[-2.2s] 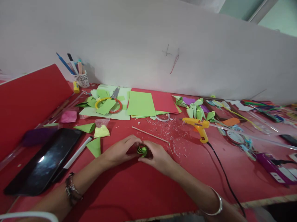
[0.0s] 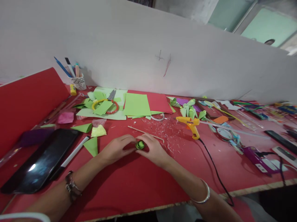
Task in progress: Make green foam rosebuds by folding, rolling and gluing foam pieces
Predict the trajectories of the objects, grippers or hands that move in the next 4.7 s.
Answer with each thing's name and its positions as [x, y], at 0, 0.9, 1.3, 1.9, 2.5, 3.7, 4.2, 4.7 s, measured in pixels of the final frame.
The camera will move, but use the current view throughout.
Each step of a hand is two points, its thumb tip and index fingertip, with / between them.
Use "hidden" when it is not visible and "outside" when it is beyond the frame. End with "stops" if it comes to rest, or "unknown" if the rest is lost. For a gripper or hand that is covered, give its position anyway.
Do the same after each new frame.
layered green foam rosebud: [140, 145] [140, 142] [135, 143] [133, 147] [135, 146] [141, 142] stops
left hand: [135, 149]/[137, 145] [136, 147]/[139, 140] [132, 145]/[138, 136] [128, 140]/[134, 138] [133, 150]/[132, 146] [134, 145]/[135, 143] [138, 149]/[136, 146] [137, 148]/[136, 145]
right hand: [137, 151]/[135, 141] [138, 148]/[136, 137] [137, 151]/[136, 136] [137, 157]/[133, 140] [134, 156]/[133, 143] [139, 146]/[137, 141] stops

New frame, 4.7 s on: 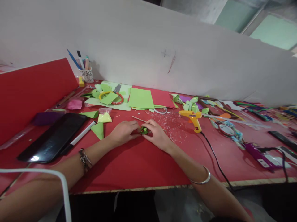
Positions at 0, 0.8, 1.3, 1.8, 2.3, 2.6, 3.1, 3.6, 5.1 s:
left hand: [140, 135]/[138, 133] [139, 133]/[137, 132] [139, 132]/[138, 128] [139, 131]/[140, 129] [139, 131]/[139, 131] [139, 131]/[139, 131] [138, 133]/[140, 127] [140, 135]/[136, 134] [139, 132]/[138, 135]
right hand: [143, 134]/[140, 129] [142, 134]/[139, 130] [144, 131]/[140, 125] [143, 133]/[140, 125] [143, 133]/[141, 127] [143, 132]/[141, 125] [144, 132]/[142, 125] [145, 135]/[140, 125] [144, 132]/[142, 123]

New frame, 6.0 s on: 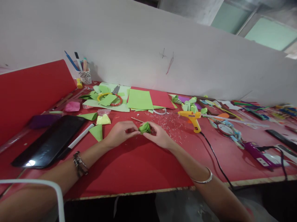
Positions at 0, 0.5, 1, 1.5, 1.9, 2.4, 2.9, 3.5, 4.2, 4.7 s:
left hand: [140, 133]/[137, 133] [139, 132]/[137, 135] [140, 134]/[135, 135] [136, 126]/[132, 132] [135, 126]/[131, 133] [137, 129]/[132, 131] [137, 136]/[136, 125] [138, 135]/[137, 131] [137, 134]/[141, 124] [138, 133]/[138, 135]

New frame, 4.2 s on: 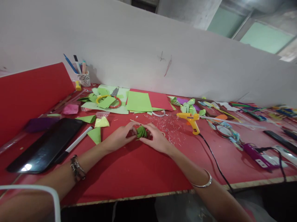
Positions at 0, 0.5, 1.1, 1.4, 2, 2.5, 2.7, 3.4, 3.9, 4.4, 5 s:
layered green foam rosebud: [142, 132] [141, 133] [140, 137] [139, 137] [141, 132] [133, 124] stops
green foam cone: [95, 135] [95, 135] [95, 135] [95, 135] [95, 135] [95, 135] [95, 135] [105, 133] [133, 135] [130, 138] [128, 133]
left hand: [136, 136]/[140, 126] [137, 135]/[137, 137] [134, 136]/[135, 137] [130, 133]/[131, 134] [136, 136]/[135, 135] [130, 133]/[129, 135] [127, 127]/[124, 130] [110, 134]/[107, 133] [138, 139]/[137, 137] [138, 140]/[129, 143] [136, 135]/[130, 137]
right hand: [142, 138]/[140, 126] [143, 134]/[140, 132] [143, 135]/[140, 137] [144, 134]/[141, 136] [146, 134]/[142, 135] [147, 132]/[143, 127] [148, 131]/[144, 128] [150, 130]/[146, 128] [149, 131]/[146, 128] [149, 131]/[147, 133] [175, 127]/[181, 130]

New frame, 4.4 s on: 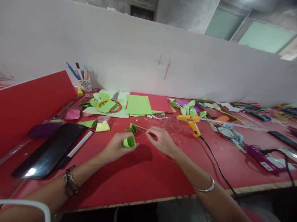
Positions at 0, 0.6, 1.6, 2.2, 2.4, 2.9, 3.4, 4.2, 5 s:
green foam cone: [129, 142] [127, 137] [126, 132] [127, 134] [127, 135] [127, 135] [128, 136] [128, 136] [131, 132]
yellow hot glue gun: [191, 121] [191, 121] [177, 114] [157, 126] [157, 126] [156, 126] stops
left hand: [137, 144]/[129, 147] [135, 139]/[129, 141] [130, 138]/[124, 136] [128, 140]/[125, 139] [128, 140]/[126, 138] [129, 140]/[126, 138] [130, 140]/[127, 139] [131, 141]/[131, 140] [131, 138]/[130, 138]
right hand: [149, 135]/[146, 137] [174, 130]/[182, 133] [168, 122]/[174, 123] [158, 133]/[162, 134] [159, 133]/[162, 134] [160, 132]/[161, 131] [162, 130]/[160, 125] [161, 129]/[159, 123] [154, 130]/[159, 120]

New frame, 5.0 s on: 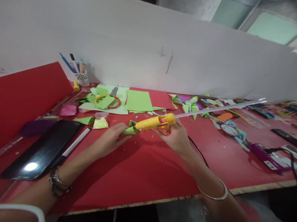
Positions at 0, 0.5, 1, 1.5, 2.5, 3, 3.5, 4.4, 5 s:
left hand: [130, 136]/[129, 137] [128, 135]/[128, 133] [126, 134]/[124, 132] [127, 134]/[123, 129] [126, 134]/[121, 128] [126, 135]/[121, 128] [126, 136]/[121, 134] [130, 139]/[130, 133] [130, 140]/[132, 133]
right hand: [155, 128]/[161, 118] [158, 127]/[162, 118] [161, 126]/[164, 119] [161, 128]/[161, 119] [162, 129]/[160, 121] [160, 129]/[160, 122] [162, 128]/[160, 117] [164, 127]/[162, 117] [161, 127]/[163, 116]

